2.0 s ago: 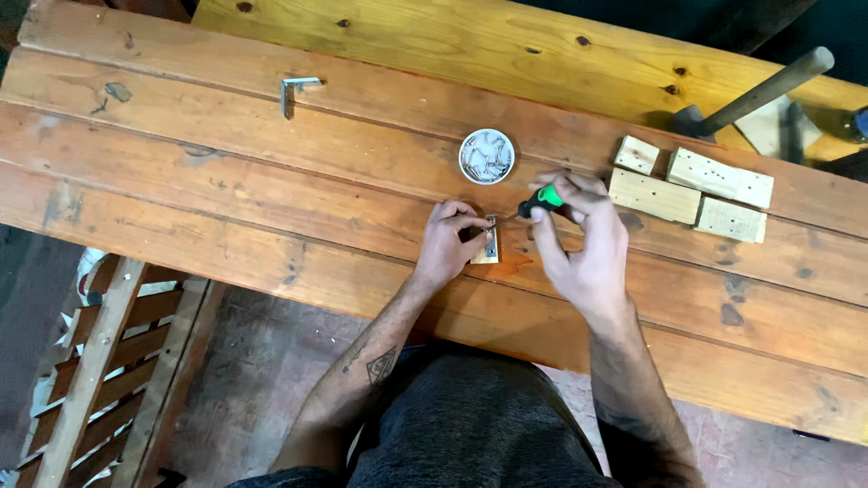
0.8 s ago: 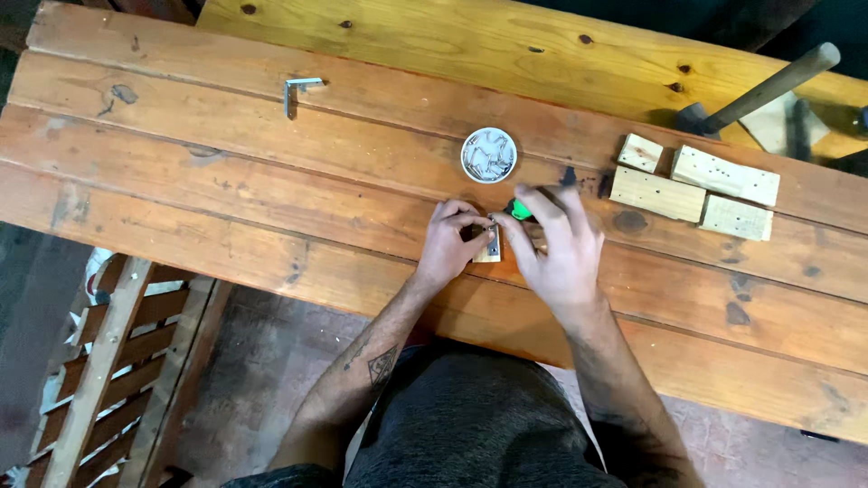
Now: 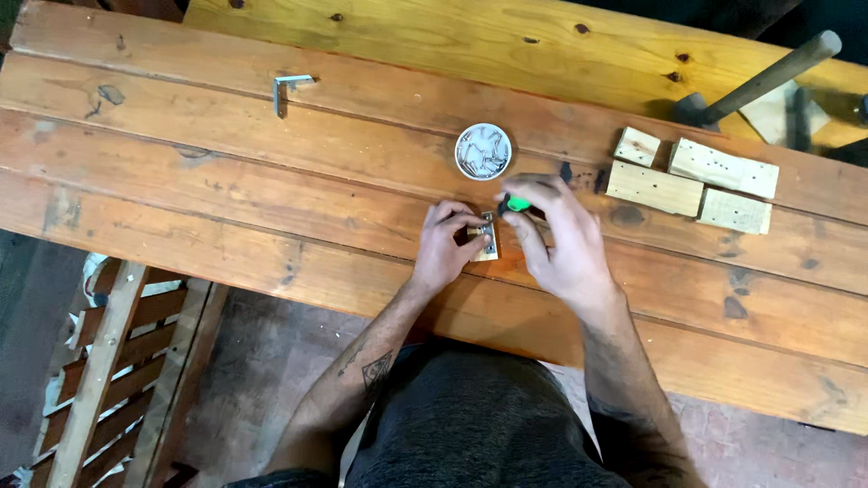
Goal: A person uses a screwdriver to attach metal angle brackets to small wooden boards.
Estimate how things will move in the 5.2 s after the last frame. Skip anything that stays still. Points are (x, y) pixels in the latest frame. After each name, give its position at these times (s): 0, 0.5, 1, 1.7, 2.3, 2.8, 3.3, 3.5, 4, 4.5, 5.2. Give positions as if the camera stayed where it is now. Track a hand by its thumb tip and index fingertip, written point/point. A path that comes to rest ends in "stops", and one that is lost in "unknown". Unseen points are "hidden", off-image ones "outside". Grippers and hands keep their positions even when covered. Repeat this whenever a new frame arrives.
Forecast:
green and black screwdriver: (510, 205) (517, 195) (537, 206) (499, 210) (519, 199) (549, 224) (520, 230) (519, 222) (513, 221) (520, 191) (506, 196)
right hand: (507, 212)/(509, 188) (492, 201)/(511, 180) (546, 183)/(539, 146) (495, 231)/(509, 202) (504, 212)/(523, 186) (526, 207)/(569, 192) (520, 220)/(527, 196) (512, 219)/(532, 198) (503, 221)/(512, 200) (522, 217)/(538, 191) (519, 212)/(506, 176)

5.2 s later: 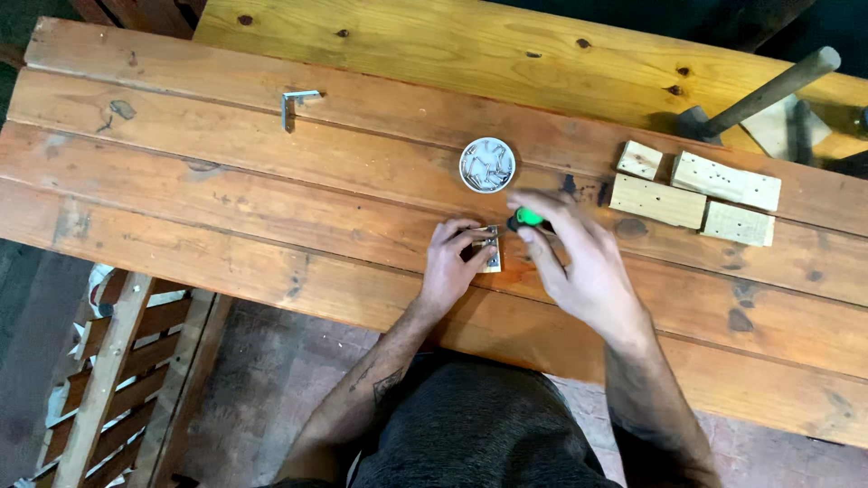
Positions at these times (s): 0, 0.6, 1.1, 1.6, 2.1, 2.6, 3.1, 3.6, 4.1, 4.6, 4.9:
green and black screwdriver: (519, 220) (563, 233) (635, 264) (597, 268) (583, 277) (583, 277) (583, 277) (583, 277) (583, 277) (586, 257) (645, 268)
left hand: (493, 245)/(492, 235) (500, 278)/(494, 237) (500, 273)/(488, 234) (496, 270)/(488, 233) (494, 270)/(485, 233) (495, 271)/(486, 235) (498, 269)/(491, 233) (494, 266)/(490, 235) (488, 258)/(489, 249) stops
right hand: (525, 225)/(512, 191) (539, 217)/(576, 202) (597, 234)/(641, 220) (583, 270)/(612, 266) (517, 174)/(519, 168) (490, 168)/(489, 165) (496, 252)/(505, 254) (499, 255)/(507, 264) (502, 260)/(505, 267) (576, 278)/(585, 250) (632, 248)/(672, 223)

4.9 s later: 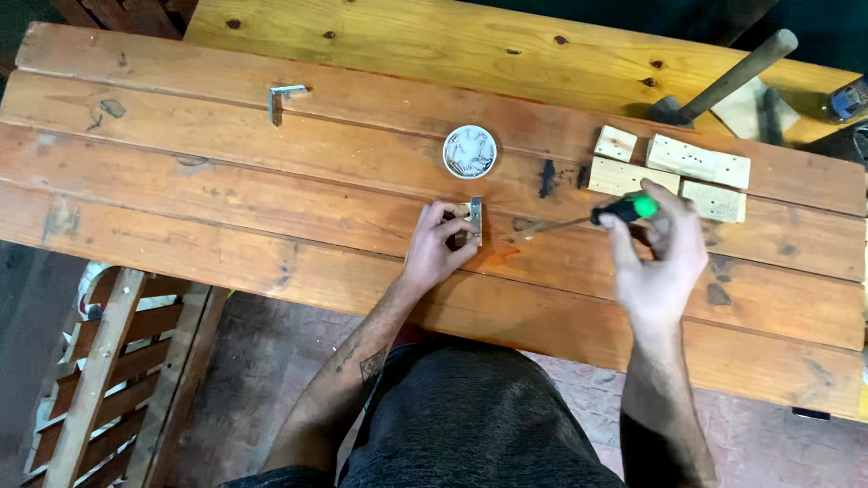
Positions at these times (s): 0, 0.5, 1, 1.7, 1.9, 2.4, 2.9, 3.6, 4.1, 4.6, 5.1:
green and black screwdriver: (608, 214) (529, 225) (531, 224) (493, 236) (492, 231) (518, 222) (498, 212) (496, 238) (496, 237) (522, 226) (527, 218)
right hand: (605, 216)/(640, 188) (542, 232)/(555, 196) (548, 231)/(561, 198) (504, 246)/(514, 225) (514, 243)/(515, 225) (523, 225)/(559, 216) (533, 225)/(536, 204) (515, 266)/(541, 256) (516, 270)/(527, 257) (536, 240)/(571, 223) (543, 228)/(574, 213)

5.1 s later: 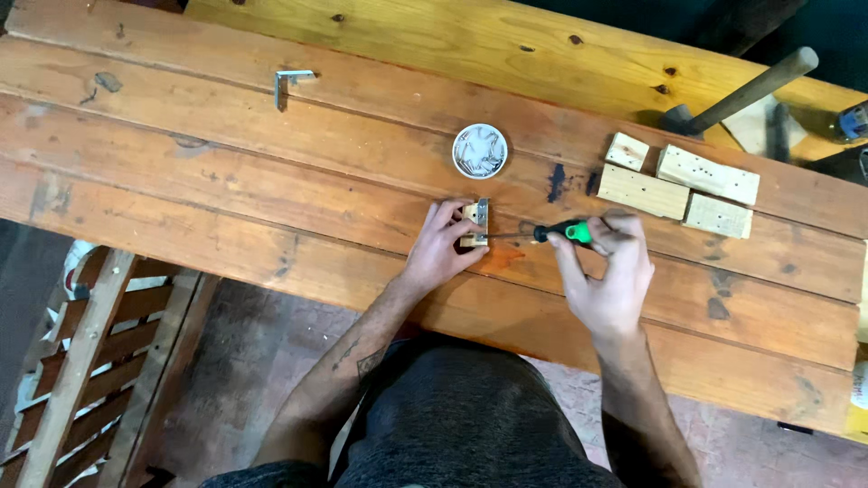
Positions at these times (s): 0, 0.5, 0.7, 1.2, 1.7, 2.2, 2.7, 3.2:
green and black screwdriver: (553, 233) (549, 231) (545, 238) (535, 237) (535, 247) (543, 244) (547, 243) (611, 252)
right hand: (556, 237)/(589, 224) (573, 232)/(568, 206) (552, 242)/(565, 223) (539, 250)/(551, 222) (532, 248)/(561, 234) (563, 253)/(560, 215) (540, 244)/(563, 231) (625, 253)/(647, 243)

